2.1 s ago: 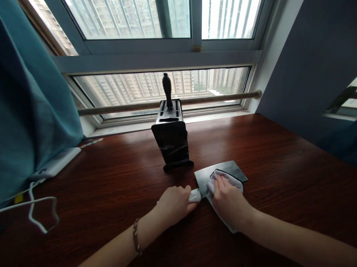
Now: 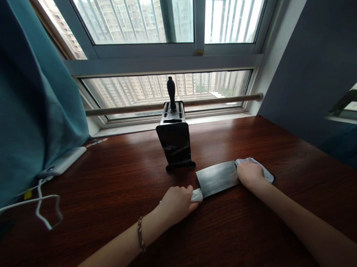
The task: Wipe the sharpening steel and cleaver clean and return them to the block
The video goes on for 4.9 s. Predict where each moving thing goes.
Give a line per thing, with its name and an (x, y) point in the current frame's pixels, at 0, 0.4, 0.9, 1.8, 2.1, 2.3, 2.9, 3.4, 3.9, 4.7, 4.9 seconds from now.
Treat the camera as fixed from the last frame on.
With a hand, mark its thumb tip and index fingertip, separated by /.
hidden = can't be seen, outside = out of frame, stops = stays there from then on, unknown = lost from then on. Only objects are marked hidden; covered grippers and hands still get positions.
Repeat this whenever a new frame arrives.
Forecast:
steel cleaver with white-wrapped handle: (209, 183) (215, 176) (210, 181) (209, 184) (208, 184) (208, 184) (205, 186) (203, 188) (207, 187) stops
white cloth with dark edge: (255, 168) (261, 154) (259, 153) (259, 154) (259, 153) (259, 153) (210, 174) (207, 177) (210, 173) (226, 160) (225, 160)
left hand: (197, 202)/(189, 198) (203, 200)/(192, 210) (195, 199)/(190, 203) (198, 199)/(202, 203) unknown
right hand: (245, 167)/(243, 171) (260, 147)/(262, 150) (260, 147)/(262, 150) (260, 149)/(261, 150) (260, 148)/(261, 151) (259, 146)/(260, 149) (214, 184)/(205, 181) (213, 187)/(204, 180) (215, 179)/(206, 173) (229, 162)/(229, 164) (227, 164)/(225, 165)

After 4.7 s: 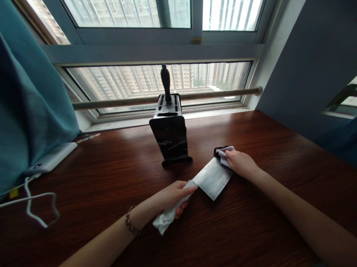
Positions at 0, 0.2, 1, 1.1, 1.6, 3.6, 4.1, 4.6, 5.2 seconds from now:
white cloth with dark edge: (224, 155) (222, 155) (212, 165) (216, 161) (221, 159) hidden (227, 178) (238, 168) (228, 163)
right hand: (226, 157)/(226, 159) (224, 159)/(222, 160) (216, 173)/(205, 167) (220, 166)/(211, 161) (222, 165)/(218, 164) unknown

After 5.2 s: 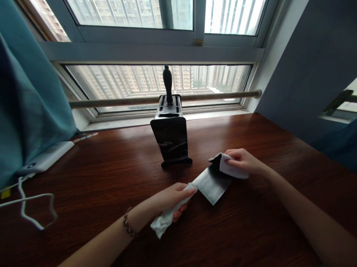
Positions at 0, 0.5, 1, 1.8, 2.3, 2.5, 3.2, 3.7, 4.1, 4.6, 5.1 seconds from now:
white cloth with dark edge: (228, 165) (211, 163) (217, 160) (213, 165) (216, 162) (206, 177) (213, 163) (225, 156) (225, 156) (216, 162) (210, 168)
right hand: (227, 162)/(227, 166) (214, 175)/(205, 171) (217, 169)/(210, 166) (215, 175)/(207, 172) (218, 174)/(211, 172) (212, 192)/(200, 188) (214, 174)/(207, 171) (223, 162)/(218, 159) (224, 162)/(218, 159) (217, 172)/(210, 170) (213, 183)/(205, 180)

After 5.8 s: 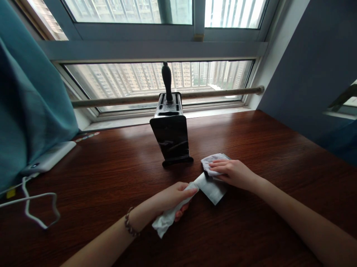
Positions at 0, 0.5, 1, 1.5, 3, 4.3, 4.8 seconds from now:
white cloth with dark edge: (214, 164) (229, 155) (239, 167) hidden (212, 173) (237, 159) (214, 175)
right hand: (216, 177)/(209, 174) (227, 161)/(224, 160) (233, 166)/(236, 171) unknown

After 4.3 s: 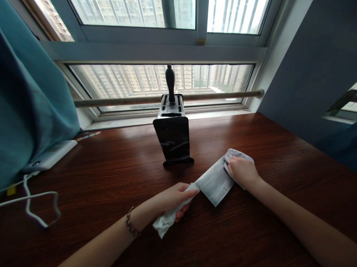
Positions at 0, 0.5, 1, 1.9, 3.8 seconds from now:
steel cleaver with white-wrapped handle: (208, 184) (202, 186) (207, 183) (196, 189) (201, 185)
white cloth with dark edge: (237, 161) (214, 176) (236, 166) (208, 183) (216, 180)
right hand: (228, 162)/(231, 166) (214, 186)/(207, 177) (228, 169)/(229, 170) (212, 198)/(200, 191) (213, 191)/(209, 186)

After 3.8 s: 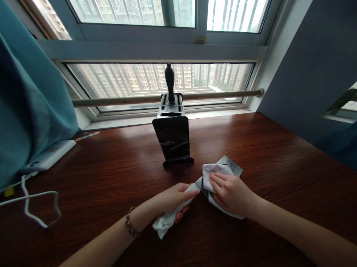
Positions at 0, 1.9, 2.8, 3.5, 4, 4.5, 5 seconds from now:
steel cleaver with white-wrapped handle: (201, 185) (195, 190) (208, 184) (194, 190) (207, 188) (212, 189) (112, 55)
white cloth with dark edge: (216, 180) (207, 183) (236, 164) (210, 183) (223, 165) (238, 155) (248, 152)
left hand: (201, 190)/(194, 199) (200, 190)/(193, 199) (201, 190)/(195, 198) (201, 191)/(195, 199) (203, 194)/(194, 201) (202, 197)/(194, 202) (101, 136)/(99, 154)
right hand: (214, 191)/(209, 186) (211, 199)/(198, 190) (232, 164)/(235, 169) (210, 197)/(202, 185) (223, 169)/(216, 166) (237, 154)/(237, 159) (249, 146)/(246, 147)

